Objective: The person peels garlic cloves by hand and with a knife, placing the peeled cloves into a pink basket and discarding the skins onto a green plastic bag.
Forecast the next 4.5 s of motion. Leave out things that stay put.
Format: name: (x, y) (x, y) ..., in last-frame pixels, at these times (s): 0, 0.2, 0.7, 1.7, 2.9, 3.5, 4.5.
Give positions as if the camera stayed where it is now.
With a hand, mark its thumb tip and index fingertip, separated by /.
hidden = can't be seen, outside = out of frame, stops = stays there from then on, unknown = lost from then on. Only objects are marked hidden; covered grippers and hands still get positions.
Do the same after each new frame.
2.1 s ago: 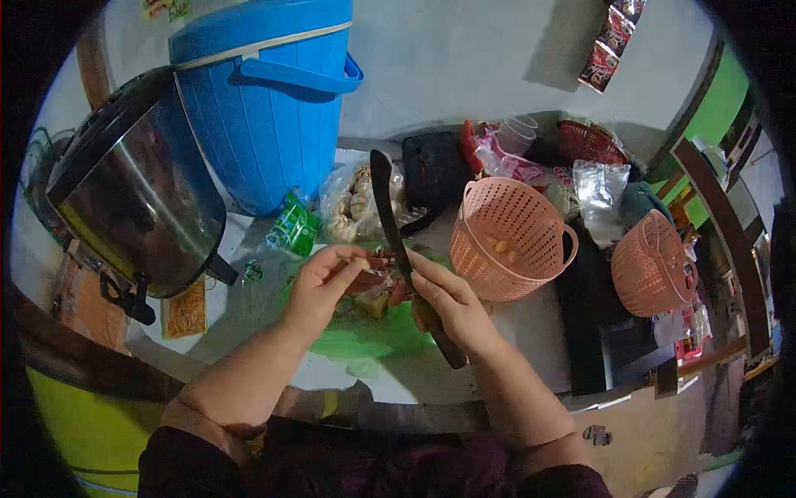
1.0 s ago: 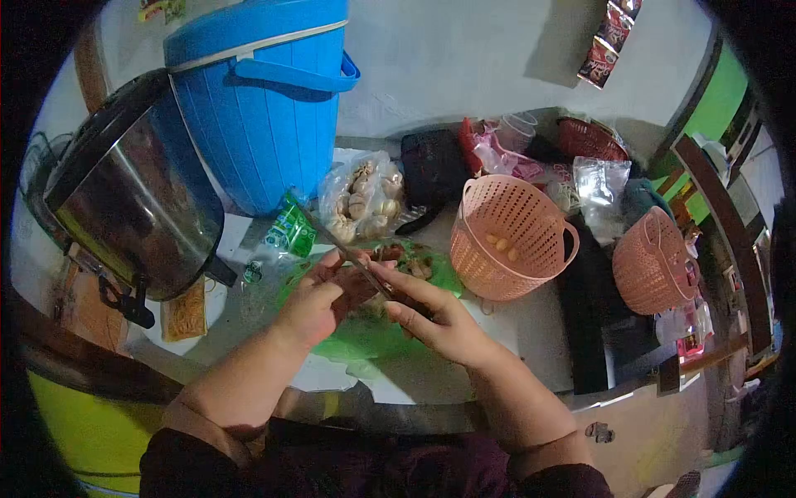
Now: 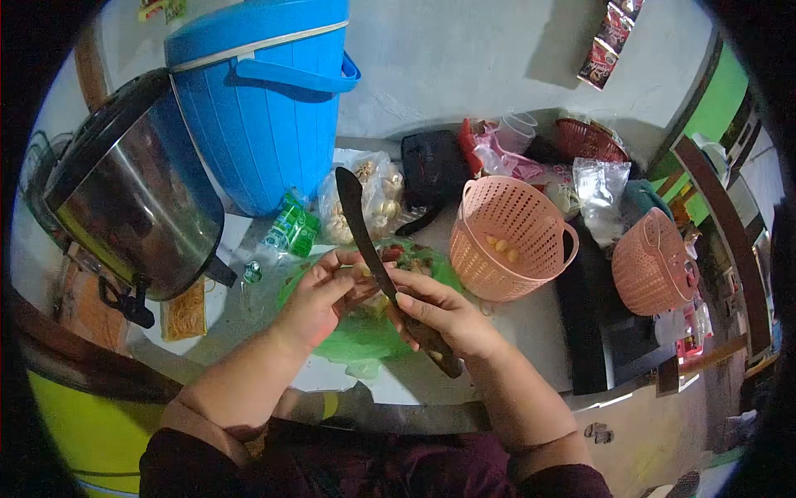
right hand: (402, 301)/(382, 273) (400, 302)/(380, 272) (393, 307)/(377, 269) (400, 301)/(383, 265) (396, 303)/(387, 264) (400, 301)/(393, 262) (391, 310)/(382, 266)

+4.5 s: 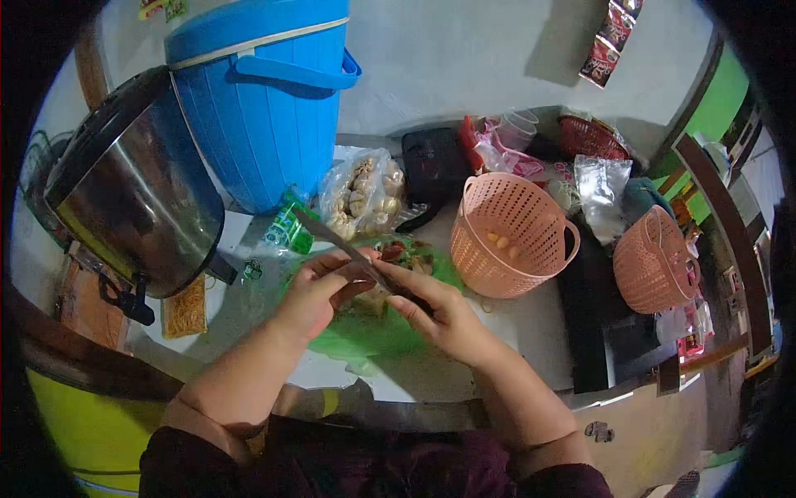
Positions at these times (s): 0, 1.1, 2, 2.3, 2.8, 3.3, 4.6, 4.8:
large dark knife: (372, 271) (393, 256) (375, 273) (366, 275) (383, 259) (368, 274) (377, 267) (378, 265)
left hand: (348, 268)/(361, 256) (346, 252)/(364, 235) (355, 265)/(371, 255) (349, 263)/(364, 255) (343, 256)/(356, 258) (347, 262)/(360, 258) stops
right hand: (392, 306)/(383, 262) (402, 286)/(396, 253) (395, 304)/(384, 262) (391, 310)/(382, 264) (398, 297)/(389, 260) (389, 308)/(380, 263) (397, 303)/(390, 257) (397, 304)/(390, 258)

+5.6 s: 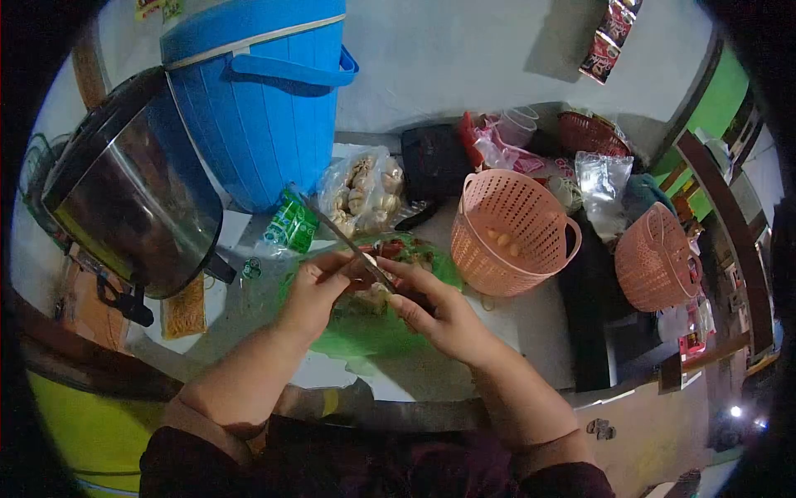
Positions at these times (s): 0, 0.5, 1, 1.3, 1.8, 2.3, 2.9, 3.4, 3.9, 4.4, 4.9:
large dark knife: (373, 269) (369, 271) (367, 272) (364, 274) (387, 266) (404, 259) (398, 263) (396, 262) (376, 272) (378, 269) (398, 259)
garlic clove: (369, 260) (366, 259) (366, 258) (366, 259) (368, 264) (368, 266) (362, 254) (366, 259) (367, 262) (370, 267) (376, 278)
left hand: (354, 270)/(364, 261) (355, 269)/(363, 260) (353, 269)/(365, 261) (353, 269)/(363, 257) (354, 266)/(363, 261) (354, 267)/(367, 257) (357, 261)/(367, 250) (363, 269)/(368, 255) (360, 276)/(364, 260) (359, 280)/(368, 263) (374, 289)/(375, 272)
right hand: (392, 307)/(386, 261) (387, 309)/(383, 260) (389, 307)/(381, 260) (388, 309)/(380, 260) (403, 288)/(386, 265) (423, 271)/(394, 266) (412, 276)/(395, 280) (411, 279)/(392, 270) (394, 306)/(382, 260) (395, 302)/(381, 262) (410, 280)/(398, 250)

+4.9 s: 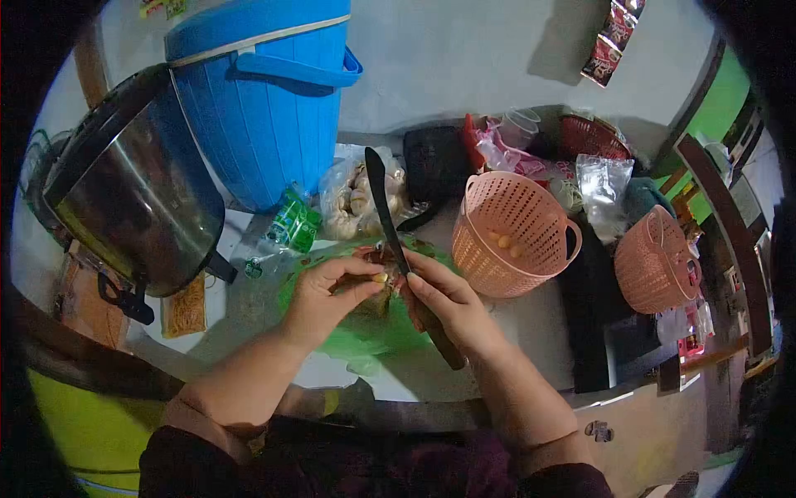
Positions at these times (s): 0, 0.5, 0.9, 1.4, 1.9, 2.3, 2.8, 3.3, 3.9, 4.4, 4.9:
large dark knife: (400, 259) (390, 265) (384, 268) (390, 265) (374, 273) (371, 272) (363, 281) (372, 273) (517, 246) (567, 255) (412, 237)
garlic clove: (378, 278) (370, 274) (371, 274) (371, 274) (367, 272) (367, 268) (364, 266) (392, 254) (435, 235) hidden hidden
left hand: (376, 289)/(377, 272) (367, 286)/(361, 270) (364, 287)/(365, 269) (367, 284)/(364, 268) (366, 281)/(364, 266) (362, 277)/(366, 257) (364, 282)/(364, 237) (365, 288)/(362, 232) (434, 246)/(446, 218) (489, 215)/(494, 185) (365, 233)/(367, 212)
right hand: (413, 280)/(400, 250) (406, 291)/(389, 269) (399, 296)/(385, 265) (408, 290)/(387, 274) (392, 306)/(380, 260) (391, 309)/(382, 261) (386, 313)/(380, 260) (395, 308)/(388, 263) (516, 271)/(534, 219) (566, 285)/(578, 247) (431, 267)/(429, 224)

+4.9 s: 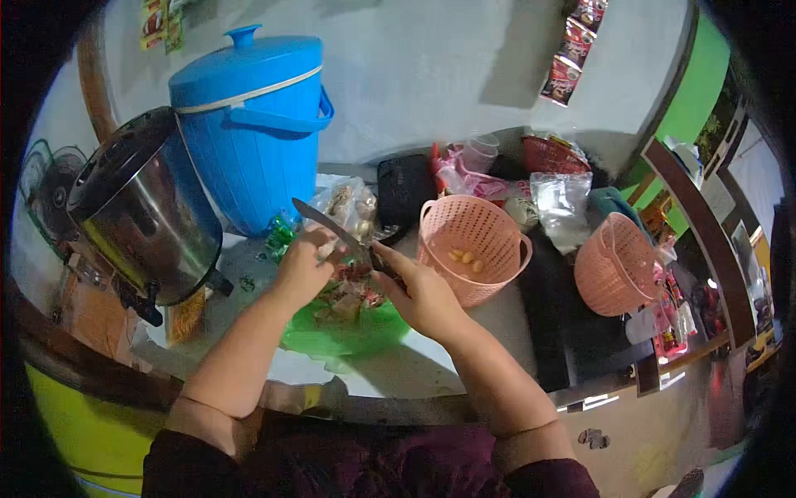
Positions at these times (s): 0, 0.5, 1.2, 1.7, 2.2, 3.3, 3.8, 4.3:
large dark knife: (368, 255) (387, 264) (392, 268) (395, 268) (395, 269) (392, 265) (398, 265) (402, 269)
left hand: (336, 253)/(338, 236) (353, 275)/(356, 257) (366, 300)/(365, 274) (363, 293)/(364, 271) (362, 293)/(356, 287) (349, 287)/(356, 295) (345, 274)/(351, 272) (349, 287)/(357, 267)
right hand: (383, 279)/(383, 244) (385, 288)/(393, 248) (375, 287)/(388, 252) (373, 282)/(386, 254) (371, 291)/(383, 260) (370, 297)/(380, 259) (378, 280)/(390, 252) (380, 277)/(391, 256)

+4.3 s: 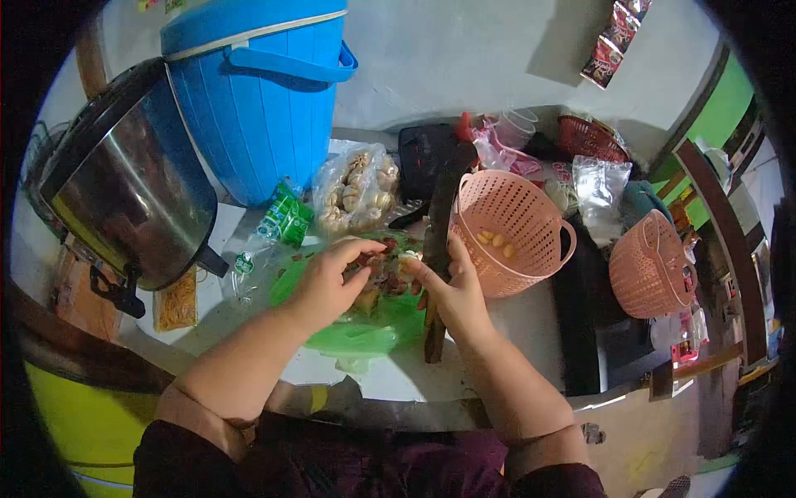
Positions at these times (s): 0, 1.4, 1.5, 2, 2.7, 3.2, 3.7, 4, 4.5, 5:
large dark knife: (437, 253) (417, 253) (413, 252) (393, 249) (389, 261) (375, 260) (382, 263) (372, 262) (381, 265) (386, 263)
garlic clove: (408, 260) (376, 248) (376, 246) (373, 243) (374, 245) (372, 239) (369, 242) (368, 241) (372, 243) (357, 232)
left hand: (369, 272)/(380, 248) (366, 258)/(370, 246) (366, 257)/(371, 245) (360, 253)/(363, 239) (357, 254)/(363, 238) (358, 260)/(364, 238) (352, 255)/(355, 239) (351, 255)/(362, 240) (355, 253)/(367, 243) (352, 239)/(353, 226)
right hand: (410, 263)/(423, 236) (408, 274)/(415, 245) (408, 274)/(413, 244) (402, 280)/(396, 242) (399, 284)/(389, 246) (388, 295)/(384, 247) (391, 293)/(382, 249) (386, 296)/(380, 248) (389, 294)/(382, 250) (399, 279)/(387, 258)

